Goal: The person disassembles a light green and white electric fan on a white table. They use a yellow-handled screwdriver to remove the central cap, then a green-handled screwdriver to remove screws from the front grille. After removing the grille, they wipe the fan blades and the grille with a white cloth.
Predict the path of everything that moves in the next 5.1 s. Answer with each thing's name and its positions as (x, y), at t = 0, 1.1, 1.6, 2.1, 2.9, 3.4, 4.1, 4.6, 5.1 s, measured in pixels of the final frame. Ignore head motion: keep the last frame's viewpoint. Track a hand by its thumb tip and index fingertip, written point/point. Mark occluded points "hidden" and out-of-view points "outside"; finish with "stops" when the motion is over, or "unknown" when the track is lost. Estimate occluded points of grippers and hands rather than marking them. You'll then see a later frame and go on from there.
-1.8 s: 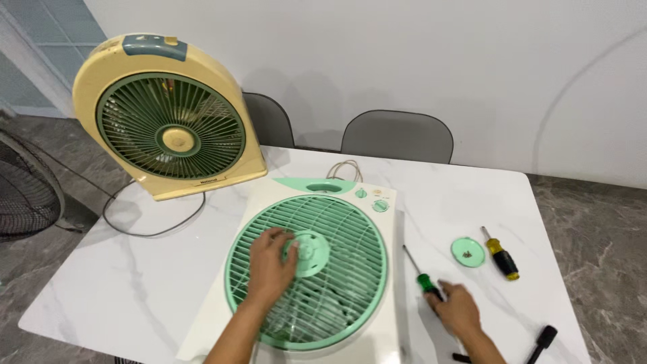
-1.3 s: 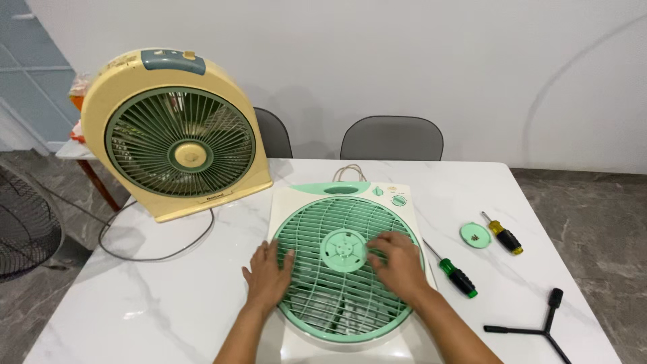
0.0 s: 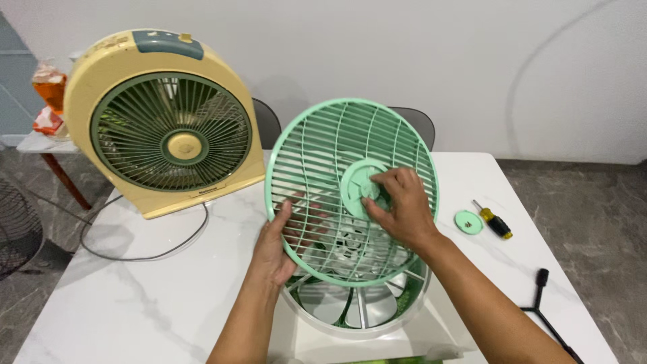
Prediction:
round mint-green fan grille: (359, 190) (343, 219) (346, 225) (308, 230) (279, 232) (284, 231) (433, 115) (405, 152) (356, 174)
white and mint-green box fan body: (359, 263) (354, 261) (353, 265) (314, 267) (286, 271) (290, 274) (420, 149) (405, 158) (363, 158)
left hand: (288, 201)/(303, 195) (292, 235)/(284, 242) (297, 244)/(278, 250) (250, 250)/(240, 254) (223, 254)/(206, 261) (223, 256)/(201, 265) (345, 145)/(309, 123) (330, 178)/(314, 154) (294, 202)/(281, 166)
right hand: (367, 201)/(374, 179) (411, 225)/(421, 214) (413, 231)/(412, 238) (379, 238)/(391, 238) (354, 232)/(347, 240) (355, 233)/(349, 240) (528, 144)/(517, 147) (490, 187)/(497, 166) (440, 195)/(454, 169)

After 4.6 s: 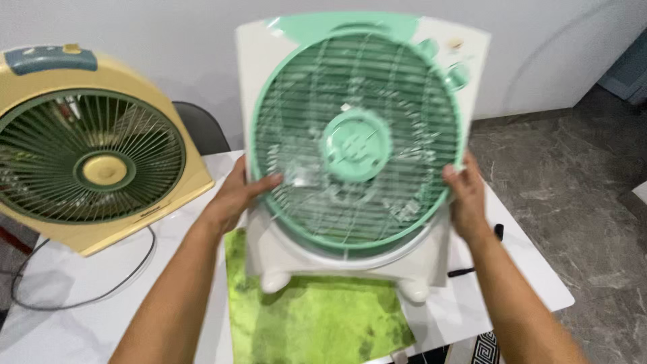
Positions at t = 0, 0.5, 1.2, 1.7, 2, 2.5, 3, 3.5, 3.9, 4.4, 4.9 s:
round mint-green fan grille: (356, 144) (308, 173) (316, 203) (321, 232) (319, 233) (318, 236) (323, 218) (350, 237) (350, 256) (313, 242) (202, 238)
white and mint-green box fan body: (354, 155) (308, 161) (322, 253) (328, 281) (325, 280) (315, 280) stops
left hand: (279, 182)/(260, 156) (243, 213)/(224, 174) (250, 242)/(243, 239) (264, 260)/(249, 268) (261, 261)/(247, 268) (262, 267)/(237, 249) (246, 234)/(240, 216) (276, 238)/(281, 218) (278, 251)/(285, 236) (231, 249)/(237, 237) (124, 282)/(132, 269)
right hand: (444, 171)/(449, 148) (397, 185)/(408, 155) (399, 209)/(397, 214) (393, 233)/(389, 242) (389, 231)/(391, 240) (380, 226)/(386, 216) (398, 224)/(397, 212) (425, 269)/(426, 257) (423, 297)/(428, 285) (389, 264)/(391, 255) (340, 226)/(338, 221)

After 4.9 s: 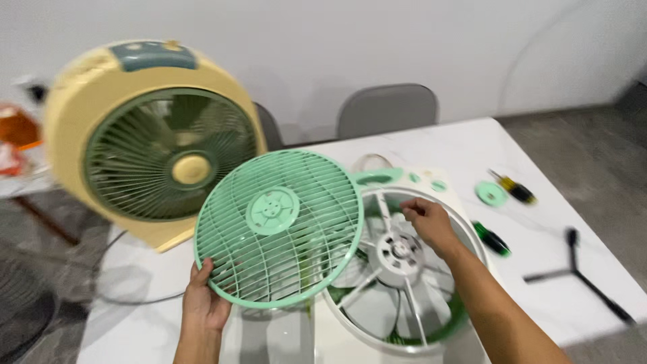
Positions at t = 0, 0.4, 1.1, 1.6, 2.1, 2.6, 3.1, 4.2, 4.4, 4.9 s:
round mint-green fan grille: (275, 217) (207, 279) (184, 324) (170, 330) stops
white cleaning cloth: hidden hidden (49, 165) (49, 165) (49, 165) (49, 165) (49, 165) (49, 165) (49, 165) (41, 186)
left hand: (208, 256)/(211, 245) (149, 354)/(145, 342) outside outside/(131, 363) outside outside outside outside outside outside
right hand: (405, 210)/(401, 205) (342, 206)/(337, 207) (274, 247)/(268, 246) (248, 270)/(240, 267) outside outside outside (83, 202)/(90, 195) (99, 199)/(107, 189) (76, 191)/(79, 193)

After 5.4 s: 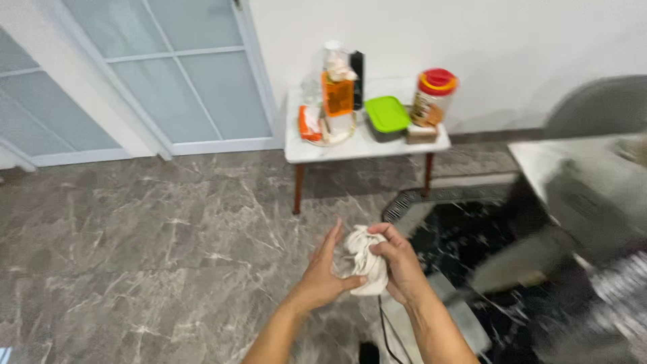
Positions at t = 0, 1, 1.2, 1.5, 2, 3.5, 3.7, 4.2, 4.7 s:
white cleaning cloth: (365, 261) outside outside outside outside outside outside outside outside
left hand: (365, 281)/(338, 220) outside outside outside outside outside outside outside outside
right hand: (374, 250)/(372, 233) outside outside outside outside outside outside outside outside

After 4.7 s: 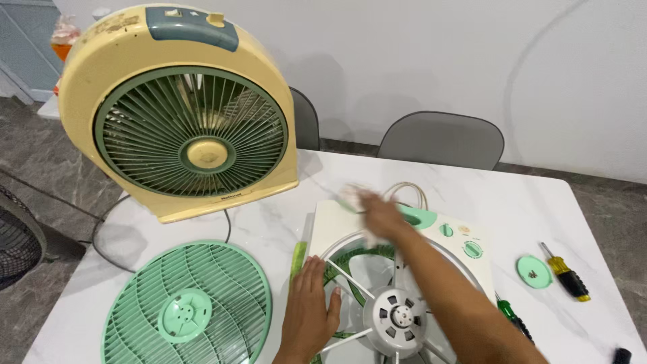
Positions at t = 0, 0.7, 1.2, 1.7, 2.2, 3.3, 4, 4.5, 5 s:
white cleaning cloth: (355, 202) (390, 210) (445, 238) (455, 233) (443, 222) (477, 250) (455, 240) (482, 286) outside
left hand: (336, 291)/(319, 262) (339, 290)/(323, 260) (340, 292)/(321, 258) (347, 290)/(327, 255) (391, 275)/(365, 258) (386, 276)/(361, 265) (387, 276)/(359, 266) (387, 276)/(355, 258) (391, 272)/(359, 258)
right hand: (367, 209)/(360, 194) (396, 232)/(397, 218) (462, 267)/(460, 252) (460, 257)/(457, 245) (458, 233)/(452, 219) (487, 268)/(485, 251) (455, 260)/(444, 246) (502, 305)/(492, 291) outside

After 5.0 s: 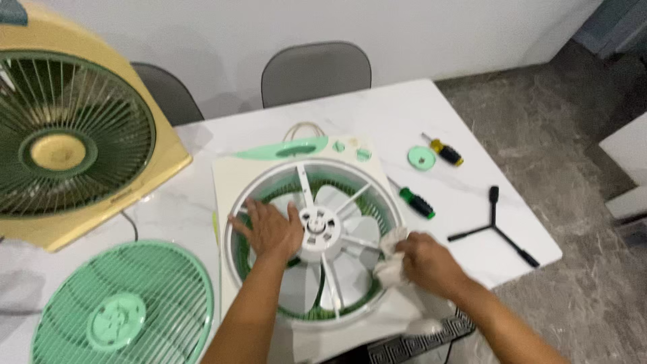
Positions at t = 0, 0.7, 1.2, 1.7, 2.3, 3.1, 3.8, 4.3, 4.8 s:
white cleaning cloth: (392, 257) (339, 330) (238, 344) (233, 344) (399, 306) (381, 223) (370, 258) (327, 270) (311, 283)
left hand: (292, 206)/(265, 206) (202, 278)/(231, 258) (163, 283)/(220, 259) (178, 280)/(225, 259) (323, 292)/(293, 253) (314, 278)/(285, 242) (289, 266)/(281, 264) (274, 273)/(276, 254) (233, 279)/(232, 258)
right hand: (404, 261)/(391, 255) (329, 350)/(322, 327) outside/(228, 359) outside (390, 333)/(397, 306) (387, 241)/(382, 234) (385, 262)/(368, 244) (330, 289)/(326, 283) (320, 297)/(311, 279)

